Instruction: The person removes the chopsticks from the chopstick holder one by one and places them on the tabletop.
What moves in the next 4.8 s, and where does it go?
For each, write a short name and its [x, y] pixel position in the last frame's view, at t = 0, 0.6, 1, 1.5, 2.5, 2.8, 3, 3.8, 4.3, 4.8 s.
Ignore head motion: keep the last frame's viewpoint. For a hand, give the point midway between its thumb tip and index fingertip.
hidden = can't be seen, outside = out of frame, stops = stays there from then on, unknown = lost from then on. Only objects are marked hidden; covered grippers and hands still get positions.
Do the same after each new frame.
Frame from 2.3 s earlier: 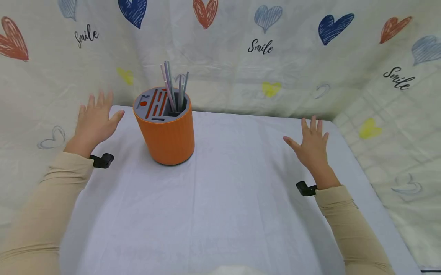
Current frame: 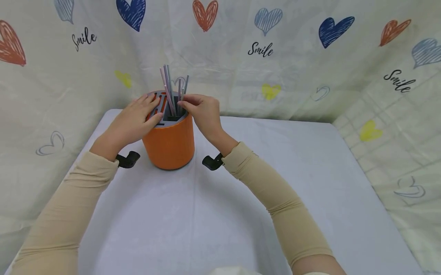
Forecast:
pale green chopstick: [179, 98] [197, 73] [223, 55] [219, 118] [210, 159] [209, 162] [209, 164] stops
right hand: [184, 99] [203, 59] [232, 41] [228, 89] [216, 134] [214, 138] [214, 140] [216, 138] [209, 98] [196, 91]

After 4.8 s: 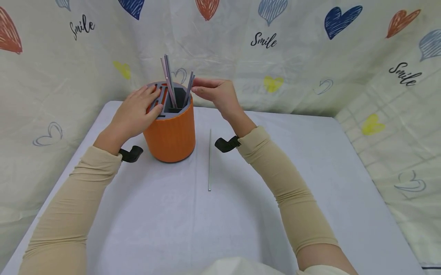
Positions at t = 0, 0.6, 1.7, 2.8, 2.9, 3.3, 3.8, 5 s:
light blue chopstick: [189, 89] [194, 77] [231, 105] [220, 157] stops
purple chopstick: [190, 90] [190, 90] [190, 90] [190, 90] [190, 90] [190, 90] [190, 90] [193, 67]
right hand: [198, 83] [203, 63] [241, 74] [228, 130] [227, 131] [227, 132] [227, 117] [201, 48]

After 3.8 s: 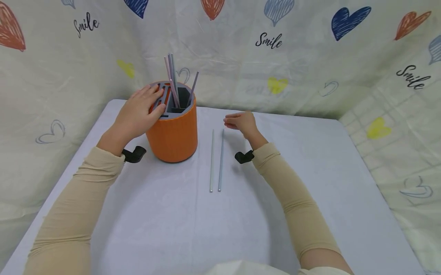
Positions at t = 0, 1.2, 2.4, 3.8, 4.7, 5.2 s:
purple chopstick: [193, 89] [198, 68] [237, 141] [232, 160] stops
right hand: [230, 118] [206, 48] [245, 112] [240, 134] [184, 90] [177, 93]

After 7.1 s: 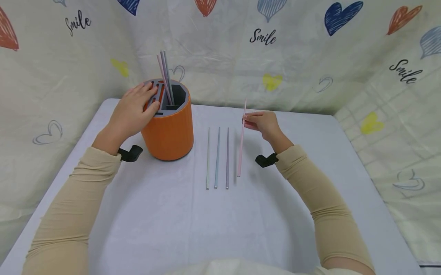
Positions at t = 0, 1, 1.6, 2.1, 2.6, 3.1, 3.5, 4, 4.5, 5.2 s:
pink chopstick: [242, 138] [237, 156] stops
pale green chopstick: hidden [168, 77] [168, 77] [168, 77] [169, 78] [170, 73] [175, 44] [219, 55] [247, 124] [248, 148]
right hand: [250, 115] [245, 134] [221, 94] [184, 70] [171, 67] [173, 59] [182, 22] [236, 13] [254, 96] [254, 126]

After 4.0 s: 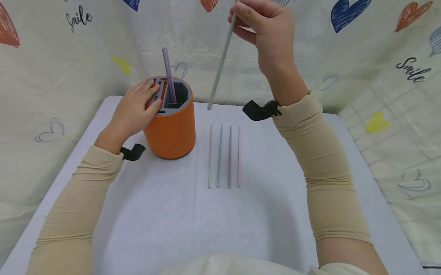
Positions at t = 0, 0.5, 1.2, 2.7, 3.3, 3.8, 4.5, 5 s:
pale green chopstick: [224, 53] [251, 124] [251, 148] [247, 156] stops
pink chopstick: [168, 76] [168, 76] [168, 76] [168, 76] [168, 76] [168, 76] [180, 59] [204, 46]
right hand: [241, 8] [258, 94] [257, 125] [251, 114] [202, 71] [176, 67] [184, 41] outside

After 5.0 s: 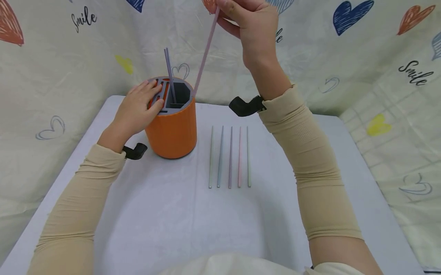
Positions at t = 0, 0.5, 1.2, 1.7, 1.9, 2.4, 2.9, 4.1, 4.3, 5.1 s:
pink chopstick: [207, 48] [242, 104] [256, 143] [256, 153] stops
light blue chopstick: [172, 76] [172, 76] [172, 76] [172, 76] [172, 76] [172, 76] [172, 76] [175, 68] [182, 54] [237, 53]
right hand: [226, 1] [250, 78] [263, 121] [263, 132] [263, 134] [260, 128] [229, 76] [179, 54] [188, 34] [251, 25]

